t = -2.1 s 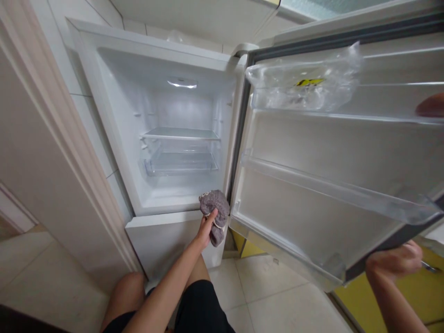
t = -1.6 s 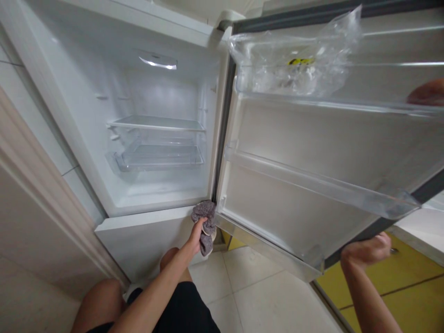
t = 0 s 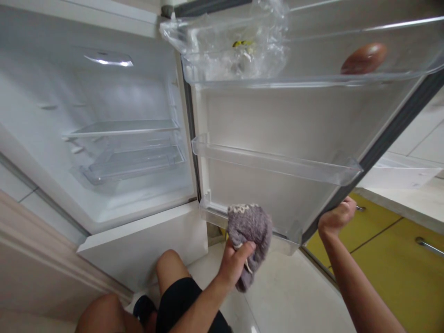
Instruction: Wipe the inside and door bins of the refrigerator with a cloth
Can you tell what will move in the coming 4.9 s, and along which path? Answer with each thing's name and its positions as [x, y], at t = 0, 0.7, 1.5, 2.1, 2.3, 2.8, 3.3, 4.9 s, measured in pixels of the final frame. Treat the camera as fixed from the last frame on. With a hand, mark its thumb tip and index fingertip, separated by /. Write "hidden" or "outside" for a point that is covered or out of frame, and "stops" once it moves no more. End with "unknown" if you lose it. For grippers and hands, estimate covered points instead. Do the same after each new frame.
gray patterned cloth: [250, 237] [226, 170] [294, 209] [243, 218] [228, 212] [242, 214] [283, 226] [233, 186]
white refrigerator door with clear bins: [277, 148] [278, 146] [276, 147] [274, 144] [277, 144] [277, 146] [275, 144] [285, 154]
left hand: [252, 242]/[247, 238] [237, 179]/[217, 165] [289, 224]/[296, 202] [238, 218]/[241, 220] [223, 212]/[227, 212] [235, 219]/[244, 210] [276, 232]/[281, 221] [226, 175]/[237, 172]
right hand: [343, 203]/[337, 201] [344, 205]/[339, 203] [343, 203]/[337, 200] [344, 203]/[336, 199] [345, 204]/[336, 200] [348, 205]/[340, 204] [346, 206]/[339, 204] [339, 208]/[335, 210]

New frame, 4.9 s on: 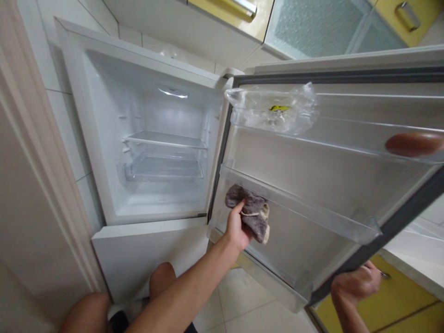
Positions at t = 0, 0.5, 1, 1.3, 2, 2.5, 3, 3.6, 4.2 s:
gray patterned cloth: [250, 211] [332, 259] [326, 280] [231, 168] [273, 175] [363, 209] [269, 155] [207, 125] [339, 107]
white refrigerator door with clear bins: [302, 192] [296, 189] [291, 186] [294, 190] [292, 189] [290, 184] [289, 192] [291, 191] [287, 194]
left hand: [246, 199]/[256, 199] [316, 233]/[348, 241] [314, 254]/[342, 274] [242, 184]/[231, 177] [269, 175]/[268, 174] [342, 203]/[347, 205] [257, 152]/[260, 145] [204, 123]/[197, 122] [331, 139]/[321, 114]

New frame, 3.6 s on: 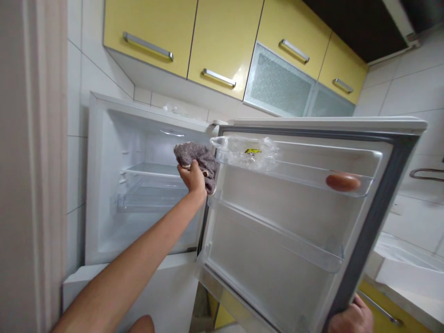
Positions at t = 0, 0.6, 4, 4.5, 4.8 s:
gray patterned cloth: [198, 163] [284, 159] [116, 293] [117, 290] [91, 286]
white refrigerator door with clear bins: [281, 220] [277, 223] [237, 207] stops
left hand: [195, 162]/[190, 160] [284, 180]/[275, 162] [95, 280]/[87, 280] [108, 301]/[109, 282] [100, 306]/[97, 279]
right hand: [349, 301]/[339, 290] [348, 303]/[338, 290] [164, 297]/[168, 289] [131, 283]/[144, 271] [95, 294]/[112, 273]

